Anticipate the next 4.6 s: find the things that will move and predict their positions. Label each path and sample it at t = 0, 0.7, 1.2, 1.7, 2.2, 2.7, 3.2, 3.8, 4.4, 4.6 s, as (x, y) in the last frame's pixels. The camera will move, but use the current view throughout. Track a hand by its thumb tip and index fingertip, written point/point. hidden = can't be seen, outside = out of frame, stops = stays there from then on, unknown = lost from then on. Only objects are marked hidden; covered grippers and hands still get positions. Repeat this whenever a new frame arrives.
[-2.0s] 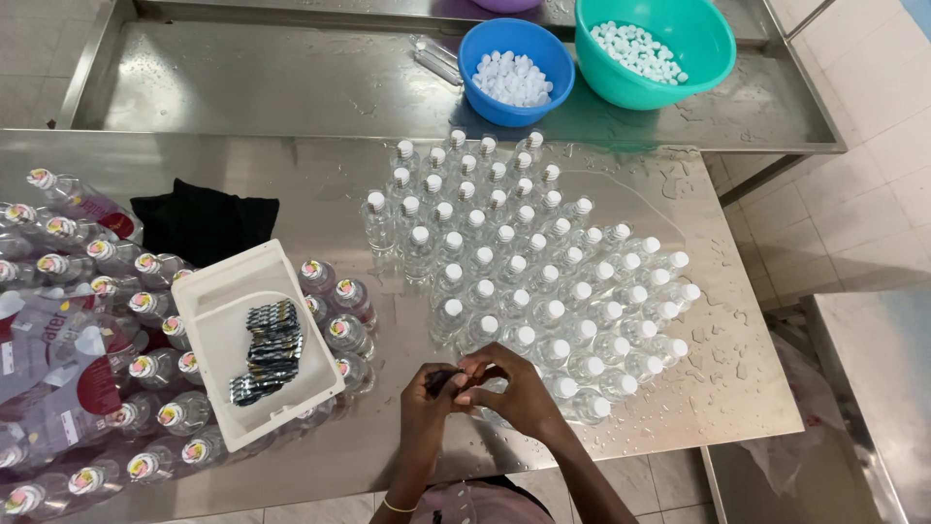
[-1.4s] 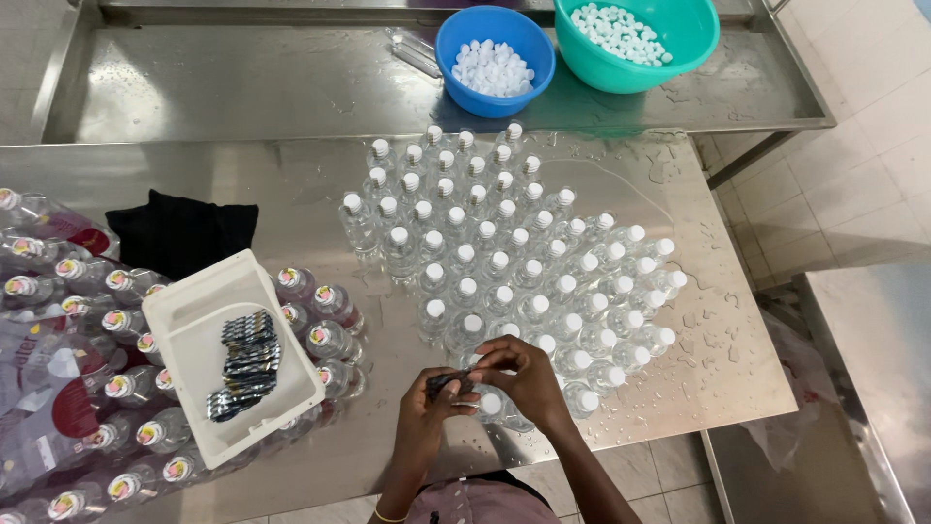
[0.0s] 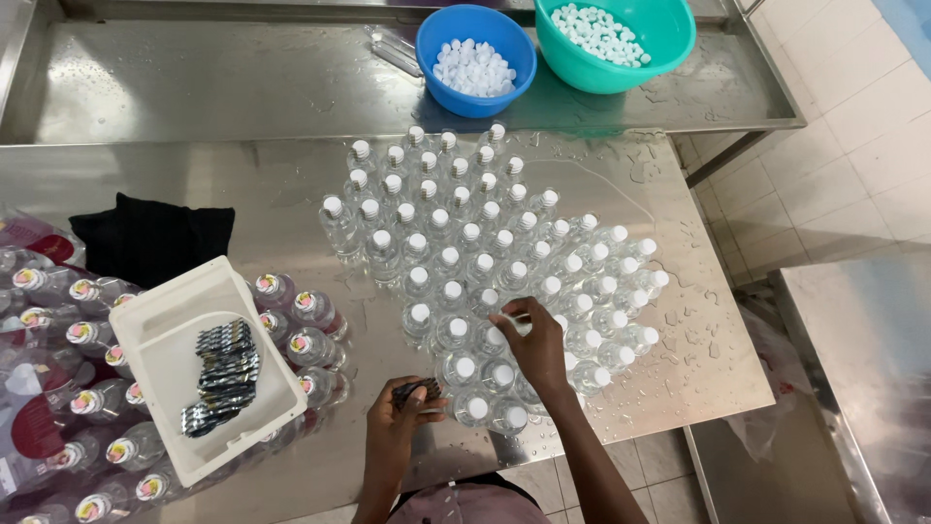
bunch of striped shrink sleeves: (417, 390) (430, 389) (413, 398) (405, 398) (407, 401) (406, 398) (410, 396) (449, 383) (465, 417) (473, 417)
clear striped shrink sleeve: (498, 314) (453, 379) (471, 290) (471, 292) (472, 287) (472, 290) (484, 290) (478, 357) (483, 380) (492, 355)
left hand: (420, 389)/(425, 383) (442, 387)/(448, 383) (414, 395)/(419, 391) (407, 393)/(412, 391) (410, 394)/(416, 391) (407, 391)/(412, 388) (411, 392)/(417, 386) (457, 380)/(460, 360) (474, 415)/(484, 403) (482, 414)/(490, 403)
right hand: (493, 318)/(506, 313) (446, 387)/(456, 375) (469, 305)/(466, 303) (467, 302)/(468, 300) (480, 301)/(466, 289) (474, 298)/(468, 284) (500, 291)/(503, 290) (487, 357)/(486, 343) (491, 381)/(475, 367) (500, 357)/(499, 348)

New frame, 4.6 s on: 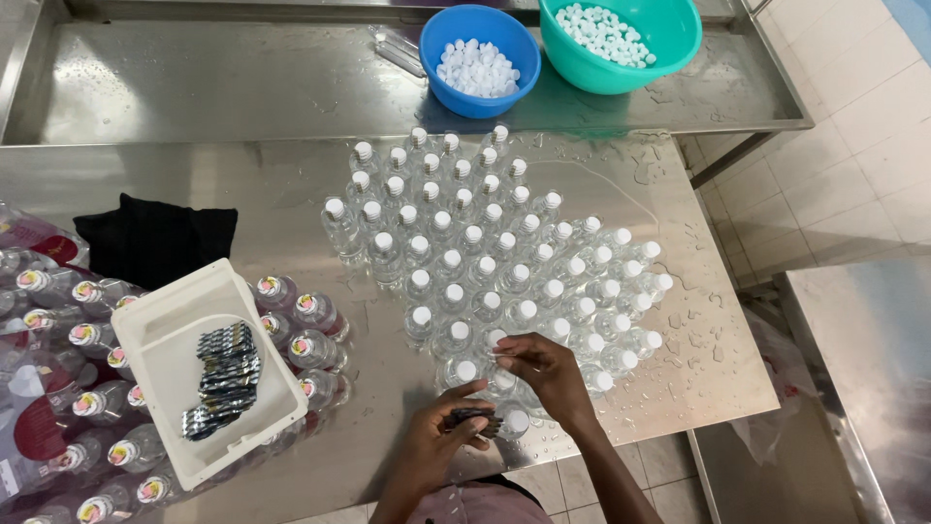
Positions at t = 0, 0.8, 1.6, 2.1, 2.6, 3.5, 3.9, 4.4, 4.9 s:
bunch of striped shrink sleeves: (474, 422) (463, 417) (460, 420) (458, 422) (450, 405) (459, 396) (460, 385) (459, 385) (470, 376)
clear striped shrink sleeve: (493, 360) (497, 325) (502, 337) stops
clear striped shrink sleeve: hidden hidden hidden hidden hidden (481, 388) (525, 319) (528, 293) (531, 310)
left hand: (483, 419)/(491, 408) (472, 415)/(480, 404) (468, 416)/(477, 405) (466, 419)/(475, 406) (459, 402)/(463, 390) (466, 392)/(468, 387) (457, 386)/(460, 378) (458, 387)/(459, 380) (470, 376)/(469, 374)
right hand: (501, 362)/(500, 352) (500, 327)/(499, 324) (510, 339)/(507, 335) (499, 350)/(498, 329) (496, 353)/(492, 323) (483, 389)/(485, 364) (524, 324)/(526, 305) (534, 300)/(527, 282) (534, 314)/(530, 299)

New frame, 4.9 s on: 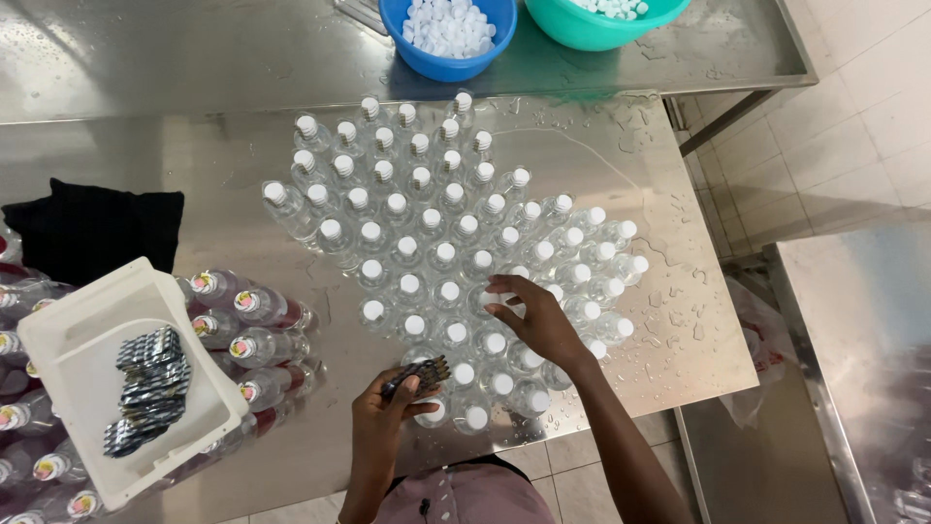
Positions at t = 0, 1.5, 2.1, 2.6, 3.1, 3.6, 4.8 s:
bunch of striped shrink sleeves: (419, 376) (429, 421) (427, 395) (443, 382) (431, 386) (428, 391) (419, 397)
clear striped shrink sleeve: hidden (462, 406) (522, 286) (517, 260) (523, 273) (519, 274) (507, 317)
left hand: (417, 377)/(420, 372) (442, 422)/(438, 410) (435, 392)/(430, 387) (449, 378)/(445, 373) (436, 382)/(431, 380) (432, 387)/(429, 385) (424, 395)/(421, 388)
right hand: (489, 308)/(486, 289) (460, 412)/(467, 386) (530, 291)/(524, 276) (521, 265)/(517, 252) (519, 288)/(523, 269) (516, 285)/(516, 262) (506, 323)/(503, 312)

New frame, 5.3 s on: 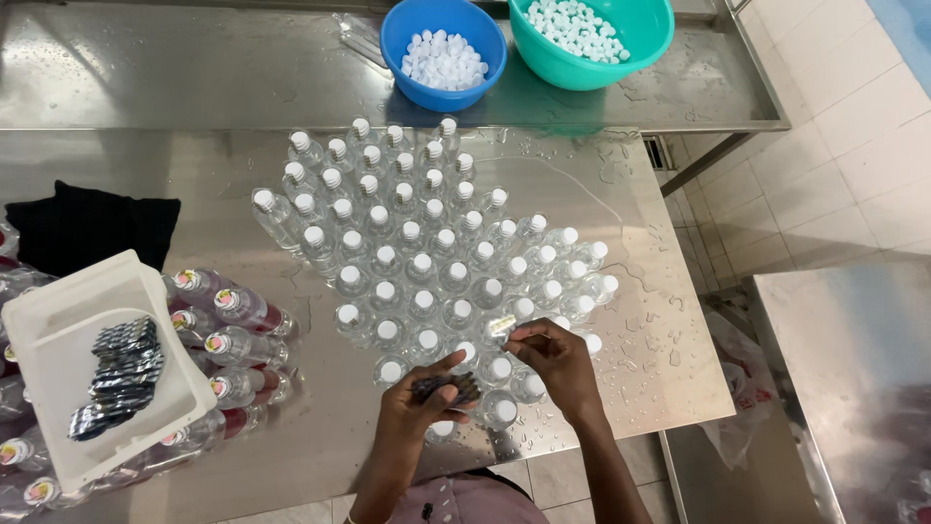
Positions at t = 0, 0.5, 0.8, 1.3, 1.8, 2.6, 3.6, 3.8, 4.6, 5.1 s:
bunch of striped shrink sleeves: (447, 389) (462, 379) (464, 372) (434, 376) (424, 380) (408, 390) (401, 384) (403, 385) (407, 369) (423, 367)
clear striped shrink sleeve: (500, 329) (491, 357) (490, 347) (526, 246) (516, 243) (519, 236) (521, 245) (520, 254) hidden hidden
left hand: (454, 386)/(456, 376) (476, 378)/(480, 362) (476, 374)/(482, 357) (441, 375)/(443, 361) (429, 380)/(430, 366) (413, 388)/(414, 375) (407, 384)/(409, 372) (407, 384)/(407, 371) (410, 365)/(411, 361) (434, 361)/(435, 354)
right hand: (509, 346)/(512, 341) (502, 359)/(497, 351) (492, 357)/(495, 337) (527, 251)/(532, 237) (526, 245)/(526, 241) (530, 246)/(523, 228) (532, 247)/(521, 237) (533, 260)/(517, 247) (516, 273)/(514, 238) (446, 359)/(448, 331)

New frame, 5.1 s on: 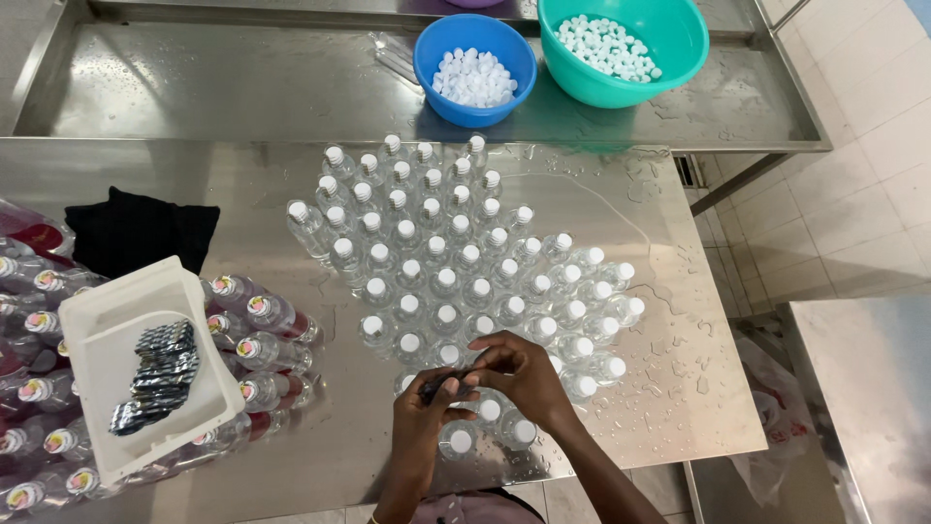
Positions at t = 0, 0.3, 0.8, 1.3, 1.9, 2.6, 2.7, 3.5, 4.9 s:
bunch of striped shrink sleeves: (444, 384) (454, 386) (440, 385) (433, 395) (424, 402) (423, 407) (423, 398) (454, 395) (429, 409)
clear striped shrink sleeve: (467, 373) (479, 369) (574, 257) (577, 270) (583, 268) (561, 237) hidden hidden hidden
clear striped shrink sleeve: hidden hidden hidden hidden hidden hidden hidden (517, 356) (596, 257)
left hand: (455, 379)/(456, 371) (457, 381)/(460, 375) (440, 377)/(444, 374) (432, 389)/(436, 385) (424, 395)/(426, 392) (422, 402)/(425, 394) (424, 395)/(428, 390) (461, 385)/(463, 383) (432, 400)/(432, 399)
right hand: (467, 377)/(470, 349) (481, 373)/(479, 350) (579, 260)/(581, 247) (578, 275)/(577, 259) (569, 280)/(575, 249) (557, 242)/(555, 221) (522, 289)/(519, 269) (517, 364)/(514, 344) (599, 266)/(607, 256)

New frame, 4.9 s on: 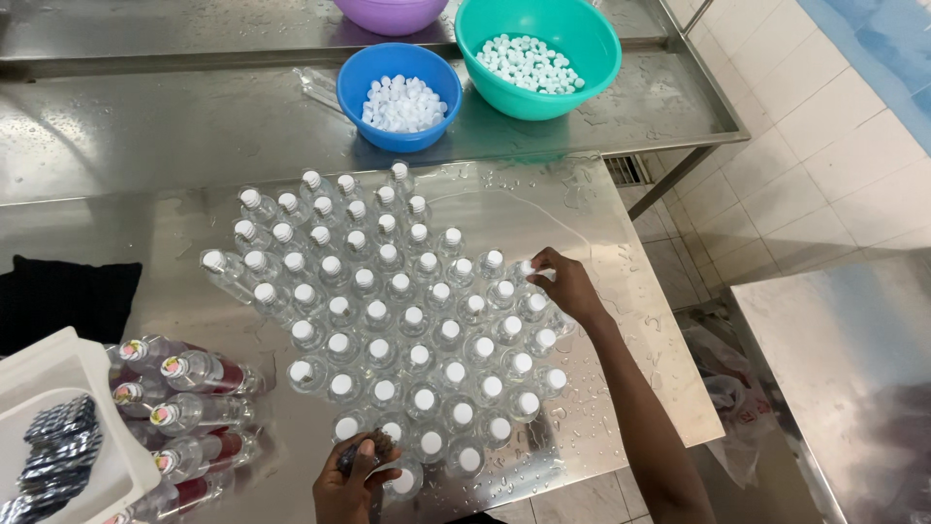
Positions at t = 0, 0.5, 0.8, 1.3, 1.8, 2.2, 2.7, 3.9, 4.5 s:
bunch of striped shrink sleeves: (368, 451) (405, 420) (415, 423) (413, 427) (399, 436) (399, 434) (394, 440) (431, 440) outside
clear striped shrink sleeve: hidden hidden (439, 410) (534, 305) (559, 276) (561, 280) (559, 280) (569, 286) (569, 286)
left hand: (368, 442)/(372, 439) (409, 411)/(413, 407) (427, 415)/(429, 407) (420, 416)/(421, 413) (402, 423)/(403, 420) (402, 425)/(403, 418) (399, 426)/(399, 422) (433, 427)/(436, 422) (500, 514)/(506, 493)
right hand: (529, 280)/(535, 269) (442, 407)/(450, 383) (440, 411)/(447, 392) (530, 303)/(534, 292) (571, 274)/(564, 264) (564, 281)/(572, 278) (556, 287)/(564, 256) (574, 287)/(579, 260) (514, 508)/(516, 483)

